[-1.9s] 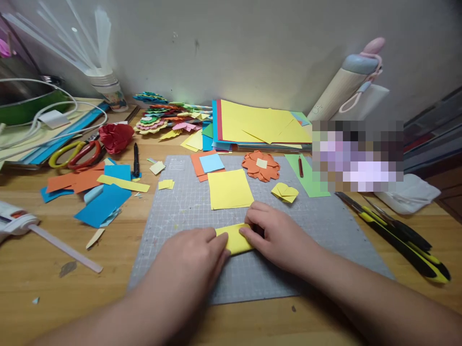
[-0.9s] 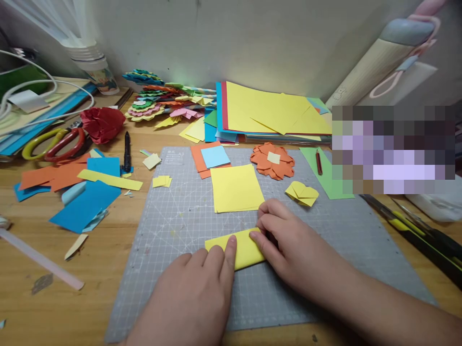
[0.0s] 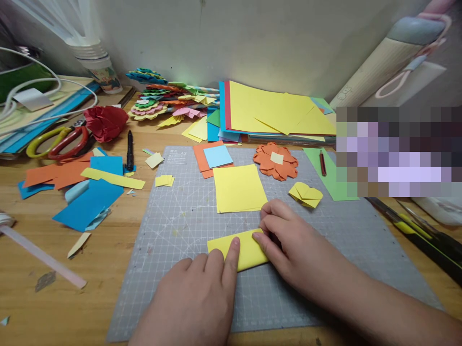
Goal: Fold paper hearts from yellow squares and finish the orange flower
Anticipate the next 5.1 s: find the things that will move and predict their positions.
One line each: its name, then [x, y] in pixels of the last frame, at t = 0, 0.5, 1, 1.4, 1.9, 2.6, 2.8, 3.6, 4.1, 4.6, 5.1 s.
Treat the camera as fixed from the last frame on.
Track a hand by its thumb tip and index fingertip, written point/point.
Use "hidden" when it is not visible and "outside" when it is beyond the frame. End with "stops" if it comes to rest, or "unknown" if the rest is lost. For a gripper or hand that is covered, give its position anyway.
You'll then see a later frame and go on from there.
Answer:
left hand: [208, 284]/[238, 245] [207, 284]/[237, 245] [210, 285]/[238, 246] [207, 283]/[237, 244] [209, 288]/[237, 246] [222, 288]/[237, 245] [221, 288]/[236, 243] [224, 256]/[236, 248] [225, 261]/[234, 254] [227, 265]/[233, 258] [223, 264]/[233, 258]
right hand: [260, 230]/[265, 245] [260, 230]/[265, 245] [260, 230]/[266, 244] [259, 230]/[265, 245] [260, 230]/[265, 243] [247, 291]/[238, 263] [262, 293]/[248, 262] [280, 326]/[247, 287] outside/[233, 336] [269, 324]/[259, 317] [294, 312]/[278, 312]

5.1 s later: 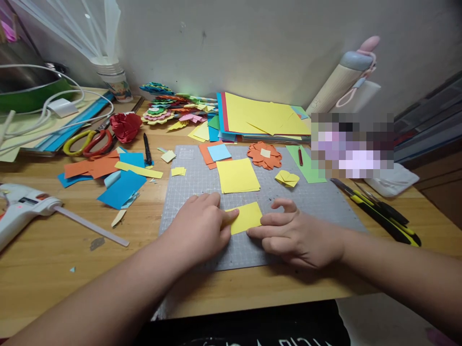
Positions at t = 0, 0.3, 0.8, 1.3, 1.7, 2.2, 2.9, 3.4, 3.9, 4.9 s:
yellow paper square: [239, 220] [240, 220] [240, 220] [241, 219] [242, 217] [242, 217] [243, 219] [247, 223] [259, 208] [286, 207]
left hand: [229, 221]/[235, 222] [230, 223]/[236, 221] [230, 222]/[236, 222] [229, 223]/[233, 224] [238, 226]/[234, 234] [227, 246]/[240, 239] [219, 238]/[216, 245] [243, 220]/[228, 224] [261, 225]/[257, 217] [245, 192]/[243, 167]
right hand: [279, 249]/[268, 251] [289, 249]/[278, 251] [279, 245]/[270, 249] [302, 236]/[290, 240] [274, 243]/[263, 241] [275, 242]/[266, 243] [272, 234]/[273, 241] [256, 202]/[255, 196] [267, 201]/[250, 182] [268, 193]/[254, 176]

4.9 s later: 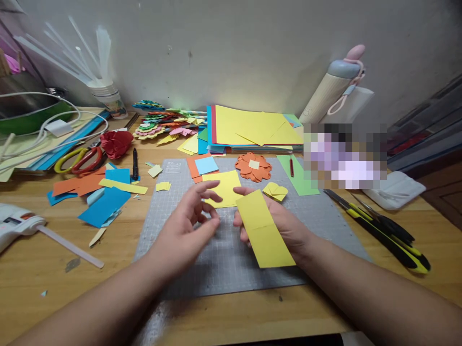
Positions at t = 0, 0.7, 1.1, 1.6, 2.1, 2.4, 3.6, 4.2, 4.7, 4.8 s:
yellow paper square: [264, 229] [224, 225] stops
left hand: [219, 214]/[219, 186] [229, 236]/[219, 252] [215, 253]/[210, 262] [212, 239]/[202, 248] [207, 263]/[229, 243] [203, 272]/[229, 247] [206, 274]/[229, 244] [210, 274]/[229, 244] stops
right hand: [243, 215]/[236, 193] [237, 248]/[244, 247] [242, 247]/[252, 253] [241, 232]/[251, 240] [243, 231]/[253, 240] [243, 229]/[253, 238] [243, 228]/[254, 238] [241, 240]/[247, 251] [242, 254]/[238, 260] [247, 251]/[244, 261]

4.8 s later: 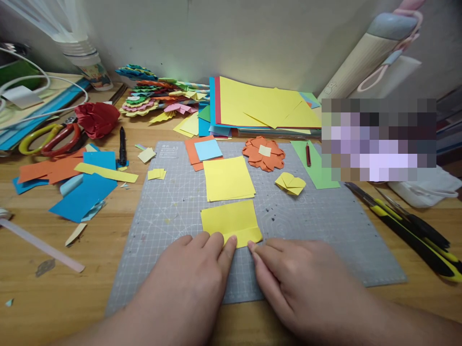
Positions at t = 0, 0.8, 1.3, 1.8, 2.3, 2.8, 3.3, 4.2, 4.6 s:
left hand: [214, 281]/[235, 244] [216, 252]/[235, 248] [212, 255]/[222, 261] [223, 253]/[230, 254] [205, 285]/[245, 243] [207, 285]/[245, 239] [217, 271]/[246, 236] [225, 265]/[249, 235] [225, 266]/[249, 238]
right hand: [259, 258]/[254, 266] [250, 267]/[248, 267] [222, 278]/[226, 278] [257, 223]/[267, 237] [259, 225]/[265, 234] [261, 224]/[270, 235] [261, 226]/[269, 234] [260, 257]/[248, 235] [274, 256]/[260, 242]

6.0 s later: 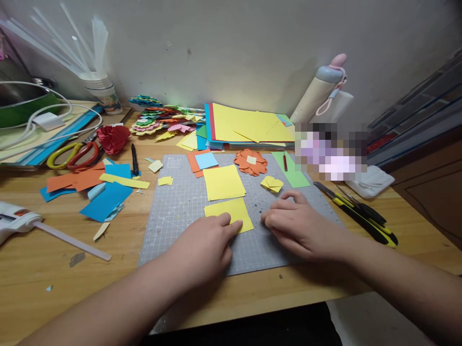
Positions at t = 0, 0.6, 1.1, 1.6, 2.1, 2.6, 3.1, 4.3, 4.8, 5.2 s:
yellow paper square: [229, 217] [227, 216] [249, 233] [268, 249] [231, 202] [230, 208] [234, 223] [227, 221] stops
left hand: [226, 243]/[240, 236] [229, 219]/[230, 223] [223, 233]/[222, 233] [240, 224]/[235, 228] [226, 207]/[225, 207] [217, 201]/[211, 205] [222, 231]/[226, 237] [220, 263]/[234, 243] [222, 260]/[233, 240] [225, 262]/[233, 243]
right hand: [276, 232]/[271, 237] [239, 220]/[238, 227] [255, 216]/[262, 226] [263, 219]/[271, 225] [245, 232]/[241, 205] [244, 226]/[240, 232] [248, 235]/[246, 242] [239, 221]/[244, 226] stops

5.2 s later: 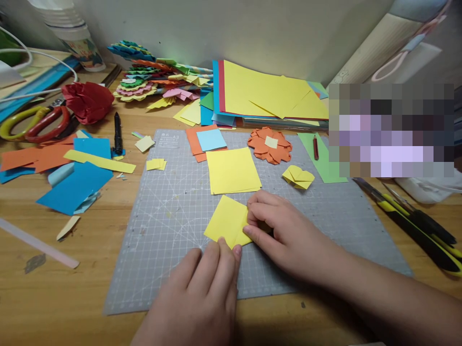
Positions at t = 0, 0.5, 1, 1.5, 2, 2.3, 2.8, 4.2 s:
yellow paper square: [233, 225] [233, 225] [234, 225] [234, 225] [233, 224] [233, 223] [236, 221] [245, 226]
left hand: [228, 284]/[239, 253] [230, 279]/[237, 250] [231, 280]/[240, 250] [232, 279]/[243, 246] [236, 274]/[245, 245] [232, 275]/[237, 256] [228, 291]/[238, 257] [239, 230]/[239, 236]
right hand: [249, 224]/[258, 234] [249, 225]/[258, 235] [249, 224]/[259, 234] [249, 224]/[259, 234] [249, 224]/[258, 234] [248, 223]/[258, 233] [261, 271]/[242, 245] [255, 308]/[246, 293]

